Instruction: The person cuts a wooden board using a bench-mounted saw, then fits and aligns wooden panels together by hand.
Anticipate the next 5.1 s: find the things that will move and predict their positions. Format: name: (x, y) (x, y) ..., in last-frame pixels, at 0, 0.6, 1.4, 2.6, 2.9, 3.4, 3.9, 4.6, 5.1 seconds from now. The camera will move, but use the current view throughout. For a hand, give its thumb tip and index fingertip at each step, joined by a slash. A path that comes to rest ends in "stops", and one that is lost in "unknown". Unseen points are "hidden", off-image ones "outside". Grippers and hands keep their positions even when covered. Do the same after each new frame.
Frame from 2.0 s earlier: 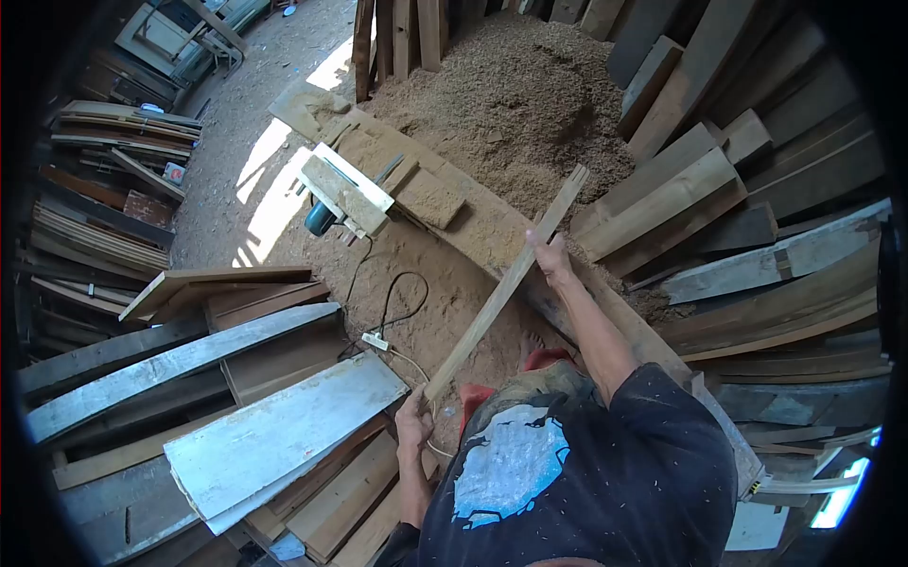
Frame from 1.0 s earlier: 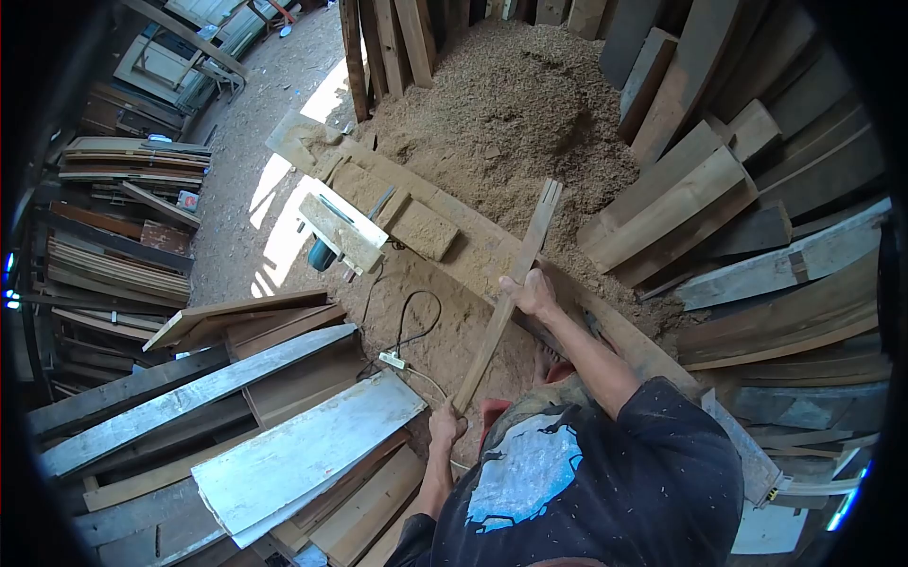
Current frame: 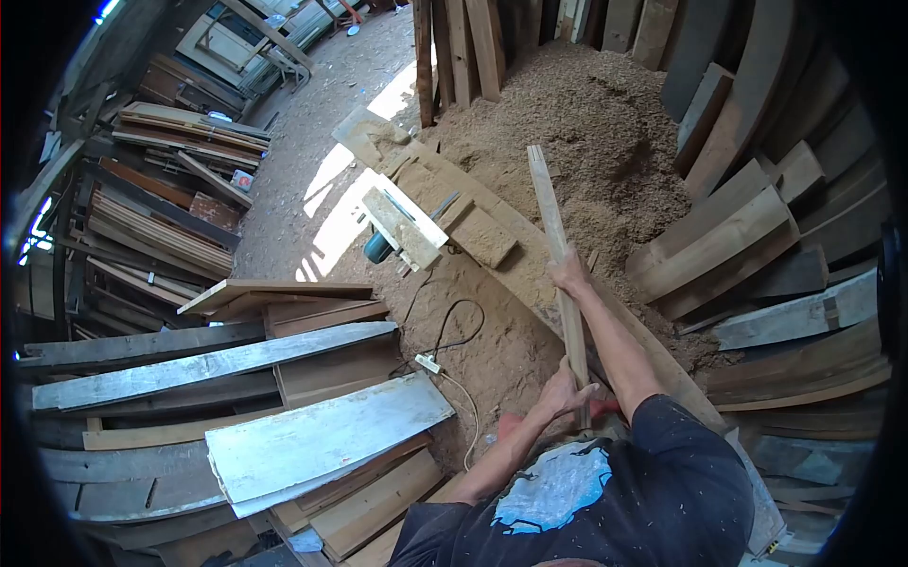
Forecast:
wooden board with slotted ends: (563, 276) (563, 265) (547, 247) (547, 247) (547, 247) (547, 247) (562, 265) (634, 239) (503, 89)
left hand: (594, 385)/(566, 354) (464, 336)/(465, 337) (411, 253)/(410, 249) (405, 253)/(407, 251) (404, 253)/(407, 251) (406, 257)/(410, 257) (463, 347)/(462, 341) (618, 257)/(607, 219) (410, 127)/(411, 93)
right hand: (552, 263)/(566, 251) (547, 266)/(563, 248) (433, 285)/(442, 284) (433, 289)/(441, 288) (432, 288)/(441, 287) (430, 286)/(438, 285) (564, 296)/(585, 281) (603, 294)/(611, 259) (453, 225)/(457, 217)

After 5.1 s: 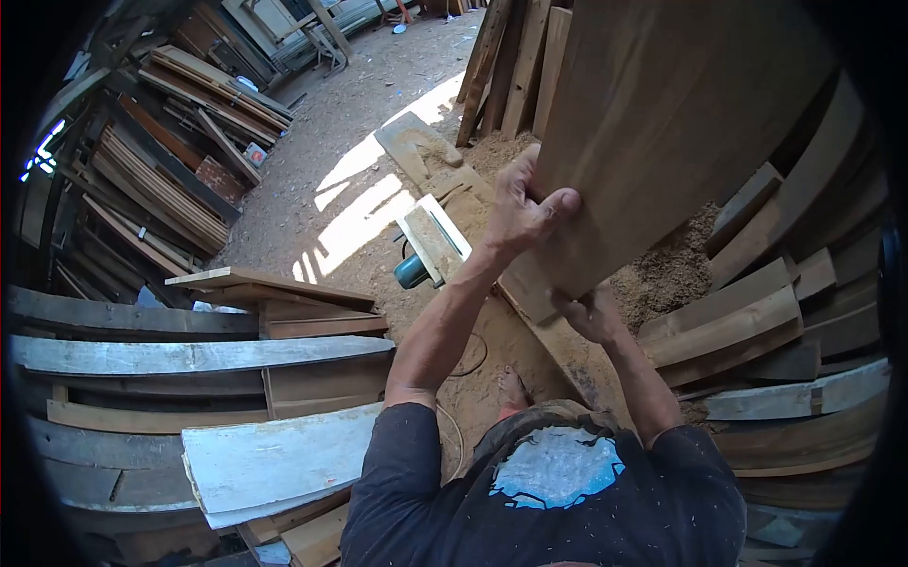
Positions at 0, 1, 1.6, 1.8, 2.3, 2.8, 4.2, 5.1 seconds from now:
wooden board with slotted ends: (624, 163) (459, 142) (445, 138) (441, 137) (434, 130) (423, 122) (401, 138) (376, 120)
left hand: (581, 198)/(565, 147) (479, 134)/(375, 76) (446, 125)/(379, 82) (441, 127)/(379, 83) (421, 125)/(336, 68) (411, 115)/(333, 62) (384, 86)/(345, 55) (358, 73)/(316, 44)
right hand: (552, 294)/(554, 285) (465, 256)/(470, 247) (451, 243)/(461, 242) (447, 239)/(456, 239) (441, 231)/(448, 230) (435, 224)/(442, 222) (410, 193)/(413, 173) (384, 165)/(395, 162)

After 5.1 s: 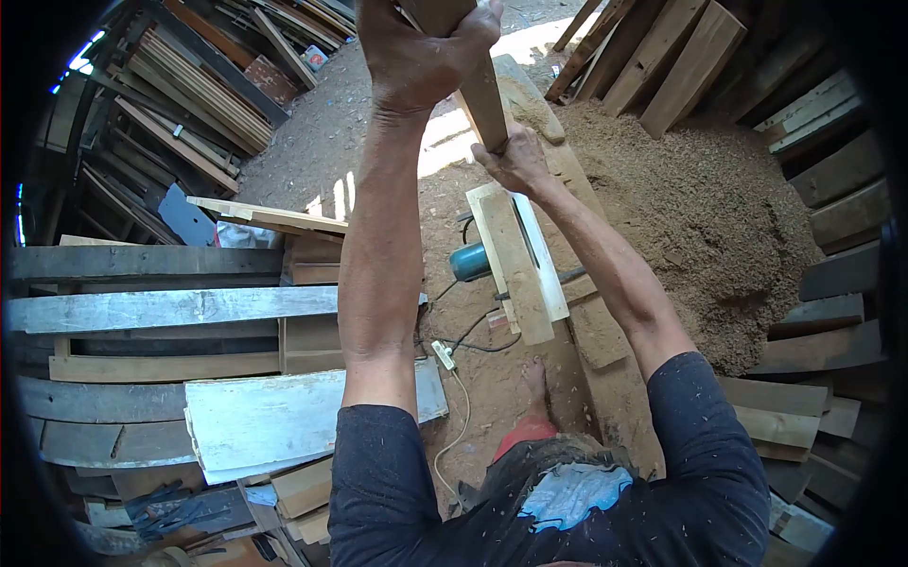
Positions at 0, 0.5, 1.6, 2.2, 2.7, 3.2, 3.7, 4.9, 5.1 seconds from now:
wooden board with slotted ends: (475, 74) (529, 201) (637, 244) (616, 208) (599, 172) (575, 152) (555, 130) (514, 134) (511, 126)
left hand: (478, 7)/outside (221, 113)/outside (699, 364)/(585, 146) (676, 287)/(519, 62) (661, 242)/(493, 23) (634, 203)/outside (607, 147)/outside (540, 73)/(471, 1) (533, 61)/(476, 5)
right hand: (475, 145)/(490, 142) (593, 293)/(575, 188) (557, 346)/(563, 323) (550, 316)/(559, 302) (542, 292)/(551, 287) (535, 272)/(547, 270) (527, 248)/(539, 246) (512, 207)/(522, 201) (507, 198)/(520, 191)

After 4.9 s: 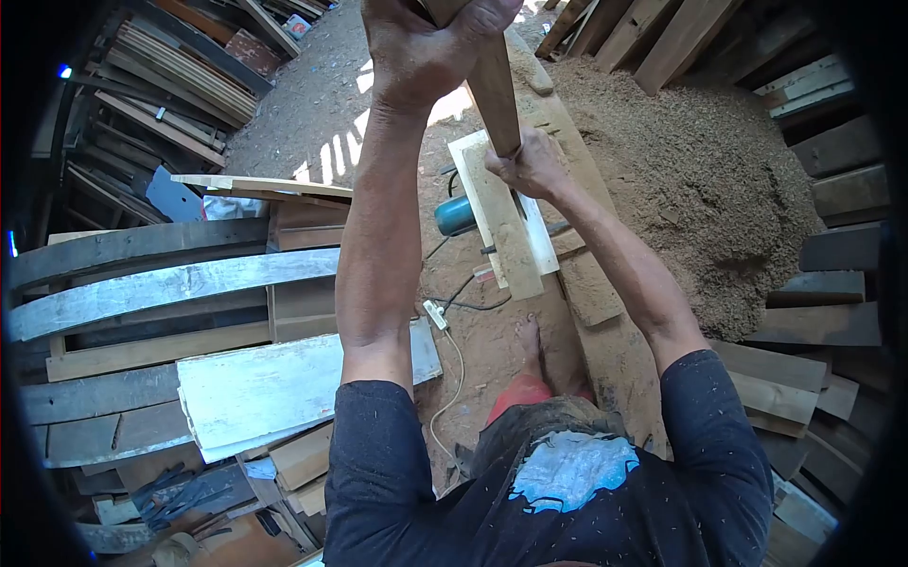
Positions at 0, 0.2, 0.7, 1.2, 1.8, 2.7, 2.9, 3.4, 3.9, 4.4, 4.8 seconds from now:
wooden board with slotted ends: (488, 71) (484, 64) (471, 49) (460, 47) (842, 366) (774, 302) (775, 315) (772, 329) (783, 363) (585, 382) (388, 485)
right hand: (493, 153)/(504, 148) (487, 143)/(502, 137) (478, 123)/(490, 115) (442, 83)/(454, 71) (812, 397)/(827, 360) (709, 353)/(726, 342) (703, 362)/(730, 355) (702, 367)/(730, 361) (700, 393)/(715, 378) (574, 487)/(578, 452) (393, 433)/(391, 412)

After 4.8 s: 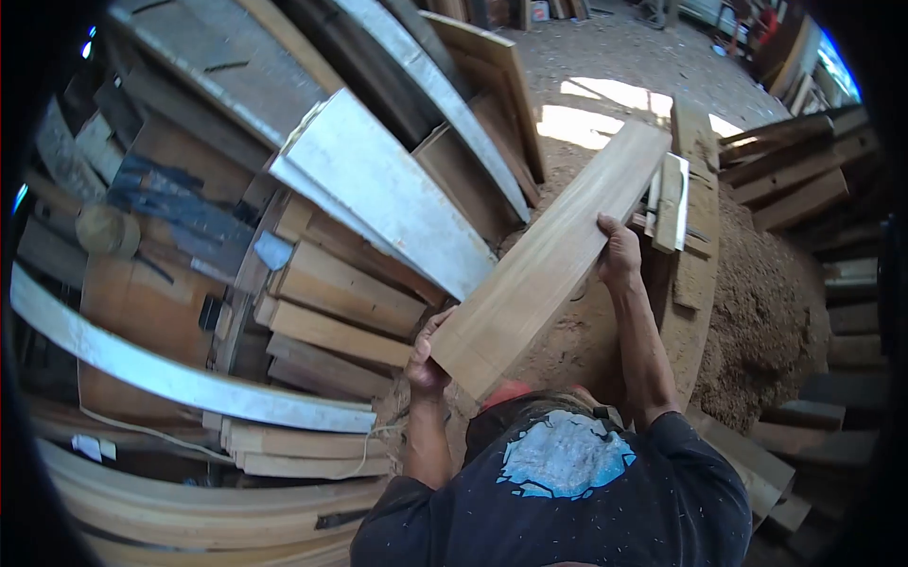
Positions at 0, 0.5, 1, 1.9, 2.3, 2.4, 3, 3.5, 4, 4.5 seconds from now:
wooden board with slotted ends: (550, 258) (450, 307) (422, 318) (273, 382) (297, 384) (316, 381) (295, 358) (312, 358) stops
left hand: (424, 345)/(455, 307) (397, 317)/(386, 295) (381, 327)/(363, 295) (251, 394)/(264, 390) (274, 396)/(284, 392) (296, 389)/(307, 390) (277, 372)/(287, 380) (426, 376)/(423, 384) (295, 349)/(276, 340) (293, 341)/(275, 336)
right hand: (601, 215)/(593, 211) (505, 283)/(492, 284) (478, 305)/(464, 307) (455, 309)/(464, 319) (453, 310)/(466, 319) (453, 316)/(465, 325) (449, 314)/(461, 324) (475, 321)/(478, 328) (502, 334)/(509, 343) (484, 340)/(493, 347)

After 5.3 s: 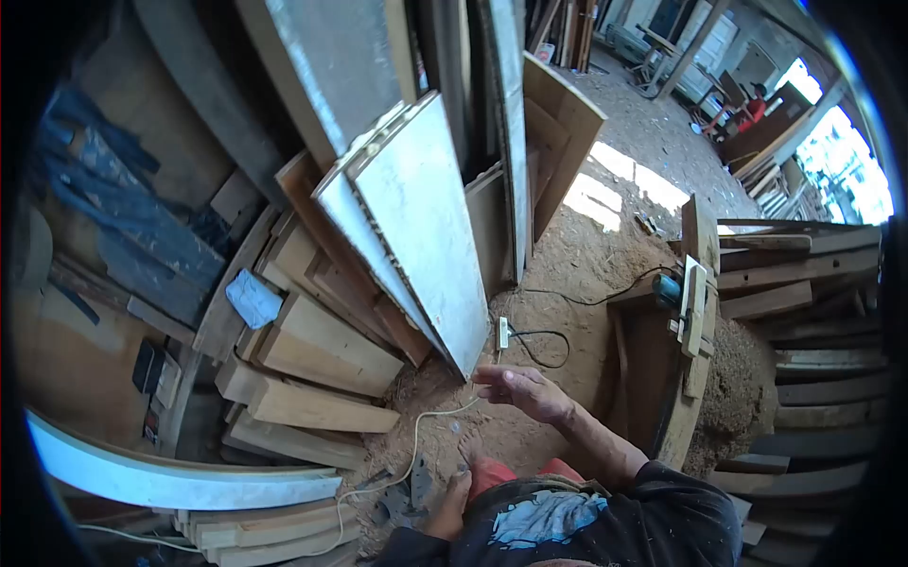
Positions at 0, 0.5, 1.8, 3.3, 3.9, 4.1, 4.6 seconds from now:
left hand: (456, 470)/(454, 474) (447, 413)/(439, 415) (606, 420)/(597, 418) (670, 317)/(664, 320) stops

